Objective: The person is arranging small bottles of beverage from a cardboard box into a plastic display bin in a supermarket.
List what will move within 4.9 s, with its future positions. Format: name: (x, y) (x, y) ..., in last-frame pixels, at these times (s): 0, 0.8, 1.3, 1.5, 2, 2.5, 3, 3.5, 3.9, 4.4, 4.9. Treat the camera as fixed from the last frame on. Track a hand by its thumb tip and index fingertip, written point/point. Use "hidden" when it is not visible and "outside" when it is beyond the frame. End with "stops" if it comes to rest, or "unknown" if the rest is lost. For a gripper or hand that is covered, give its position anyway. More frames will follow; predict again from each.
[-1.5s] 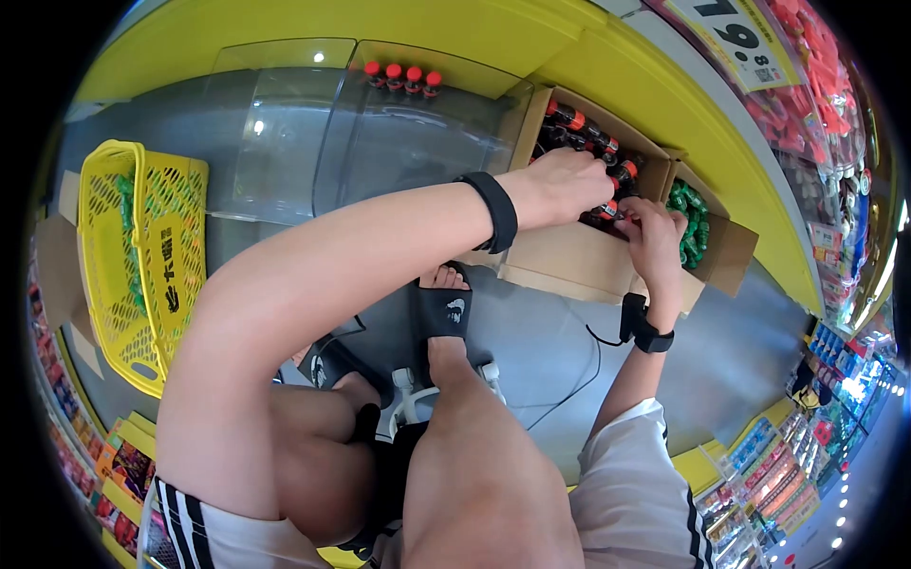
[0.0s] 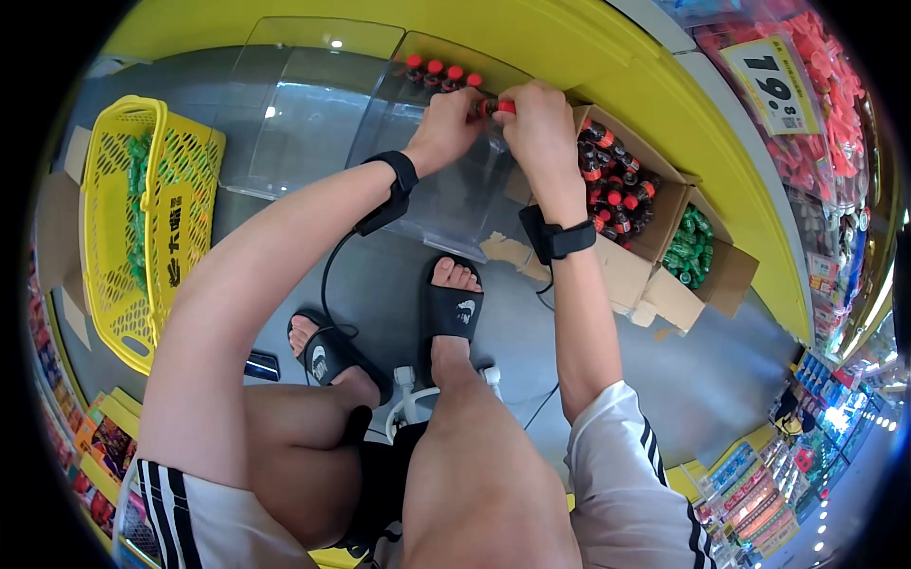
left hand: (484, 114)/(482, 95) (492, 122)/(480, 105) (501, 133)/(495, 97) (499, 132)/(496, 101) (500, 134)/(498, 99) (492, 132)/(493, 106) (475, 126)/(471, 103) (460, 123)/(454, 107) (459, 119)/(456, 101) (468, 131)/(474, 120) (523, 151)/(533, 142)
right hand: (505, 106)/(509, 102) (498, 97)/(496, 85) (498, 93)/(497, 77) (496, 90)/(496, 78) (501, 86)/(497, 86) (504, 88)/(496, 82) (505, 89)/(494, 79) (498, 86)/(493, 77) (503, 87)/(493, 80) (470, 96)/(469, 90) (543, 137)/(545, 130)

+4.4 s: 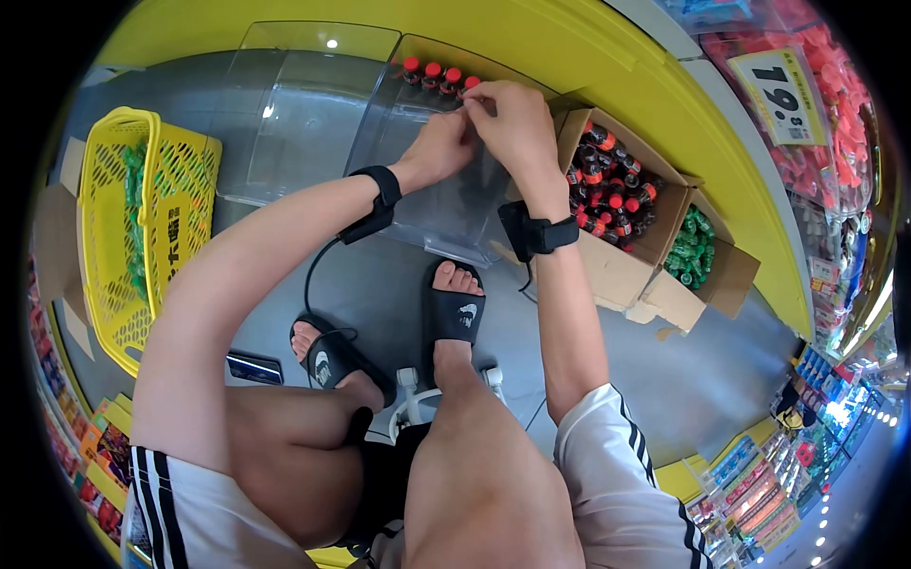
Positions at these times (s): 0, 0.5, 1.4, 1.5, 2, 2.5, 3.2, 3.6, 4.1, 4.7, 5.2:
small red-capped cola bottle: hidden hidden hidden hidden hidden hidden (608, 211) (595, 197) (596, 201) (578, 183) (556, 151)
left hand: (467, 136)/(472, 123) (522, 158)/(532, 148) (598, 216)/(613, 204) (600, 213)/(619, 200) (602, 214)/(621, 195) (609, 216)/(626, 203) (605, 217)/(605, 203) (605, 210)/(608, 189) (590, 220)/(600, 187) (565, 196)/(568, 162) (528, 153)/(530, 127)
right hand: (467, 101)/(466, 95) (542, 146)/(545, 138) (627, 230)/(634, 208) (623, 231)/(631, 205) (620, 228)/(635, 203) (621, 222)/(636, 198) (619, 214)/(624, 189) (611, 218)/(617, 199) (583, 217)/(591, 196) (626, 181)/(617, 164) (589, 153)/(593, 146)

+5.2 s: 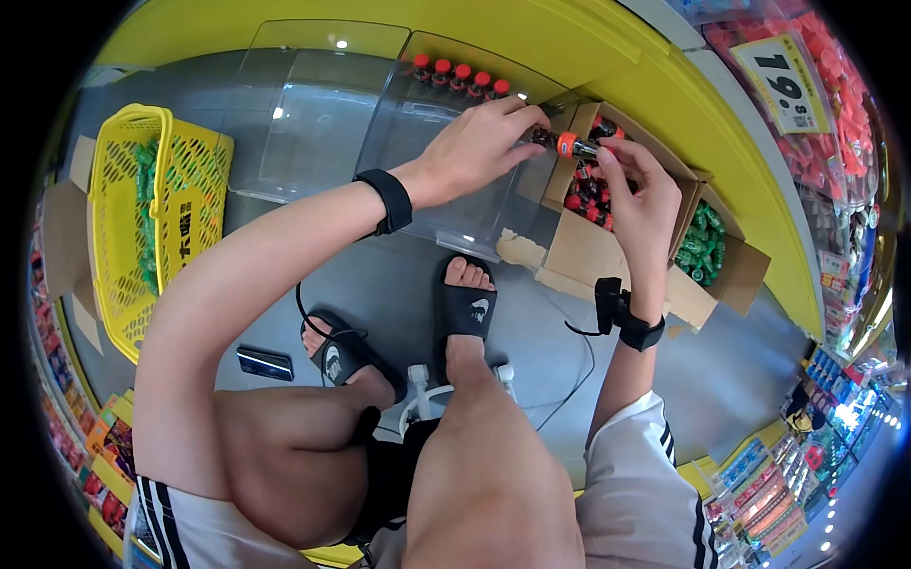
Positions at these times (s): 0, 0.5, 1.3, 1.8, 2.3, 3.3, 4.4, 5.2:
small red-capped cola bottle: (567, 144) (537, 116) (517, 108) (511, 110) (508, 111) (512, 106) stops
left hand: (539, 147)/(541, 121) (525, 129)/(516, 111) (505, 136)/(507, 105) (506, 138)/(509, 105) (507, 137)/(508, 101) (500, 138)/(506, 106) (496, 144)/(504, 107) (498, 148)/(509, 117)
right hand: (599, 146)/(603, 139) (545, 101)/(558, 95) (521, 100)/(523, 88) (518, 96)/(515, 87) (521, 99)/(516, 87) (524, 96)/(521, 84) stops

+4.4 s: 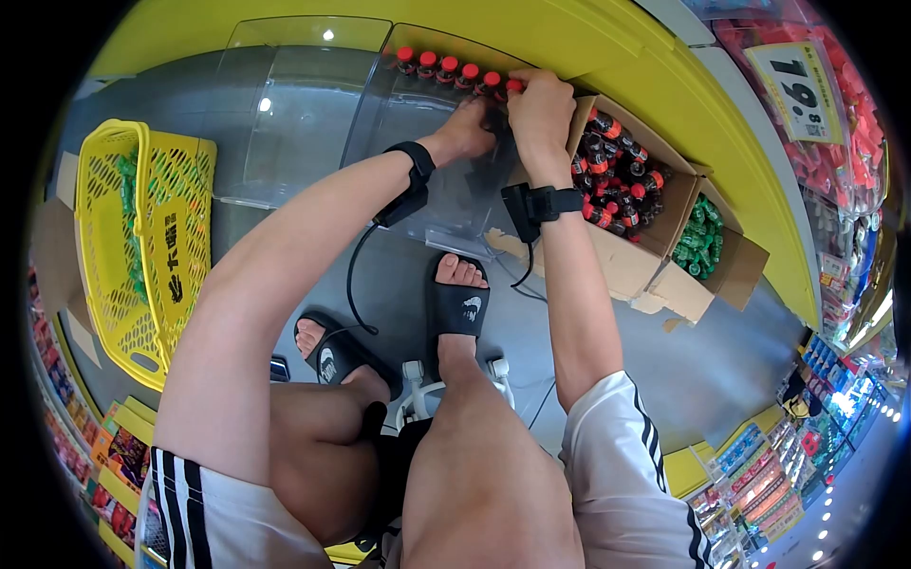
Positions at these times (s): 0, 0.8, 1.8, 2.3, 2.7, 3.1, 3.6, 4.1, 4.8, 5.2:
left hand: (486, 137)/(494, 97) (488, 141)/(499, 109) (518, 141)/(523, 129) (550, 233)/(549, 179) (549, 208)/(568, 164) (538, 210)/(569, 176) (531, 214)/(574, 162) (532, 203)/(574, 159) (529, 212)/(573, 164) (537, 226)/(570, 174)
right hand: (520, 85)/(516, 75) (516, 86)/(516, 78) (512, 121)/(509, 107) (597, 253)/(614, 223) (605, 232)/(608, 228) (606, 232)/(608, 230) (604, 234)/(605, 226) (603, 233)/(604, 225) (595, 240)/(607, 221) (597, 247)/(613, 222)

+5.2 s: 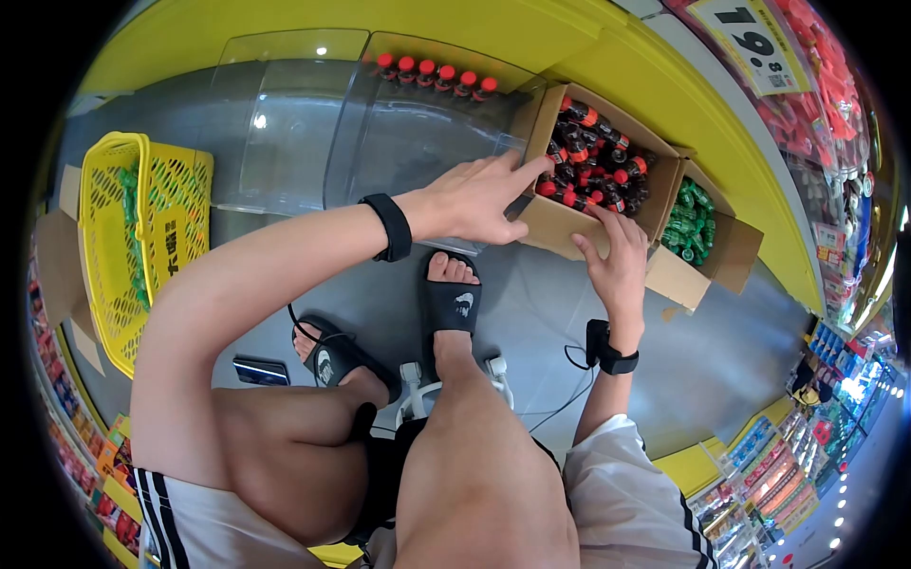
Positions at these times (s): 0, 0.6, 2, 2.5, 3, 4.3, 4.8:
small red-capped cola bottle: hidden hidden hidden (622, 182) (544, 139) (520, 111) (492, 113)
left hand: (517, 214)/(545, 161) (604, 183)/(595, 176) (607, 175)/(616, 162) (598, 172)/(604, 152) (547, 138)/(531, 117) (500, 119)/(492, 98) (486, 122)/(474, 103)
right hand: (580, 233)/(595, 207) (630, 206)/(642, 185) (642, 173)/(640, 156) (615, 196)/(627, 175) (528, 169)/(547, 148) (524, 105)/(536, 97) (495, 106)/(503, 99)

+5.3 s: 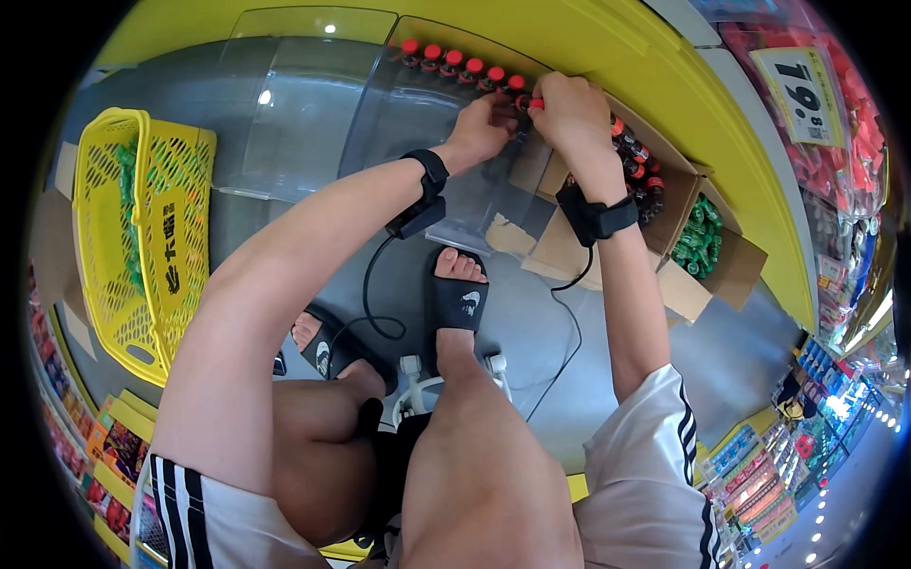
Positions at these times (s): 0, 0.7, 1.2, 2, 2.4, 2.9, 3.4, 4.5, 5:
left hand: (509, 122)/(511, 99) (517, 128)/(525, 96) (509, 132)/(509, 100) (514, 127)/(511, 97) (515, 127)/(516, 97) (516, 132)/(522, 103) (500, 116)/(496, 100) (498, 110)/(497, 86) (495, 113)/(496, 88)
right hand: (534, 102)/(543, 96) (542, 90)/(544, 86) (547, 89)/(547, 85) (543, 86)/(540, 82) (543, 84)/(542, 81) (540, 89)/(540, 86) (530, 85)/(531, 80) (534, 91)/(533, 81) (535, 91)/(535, 79)

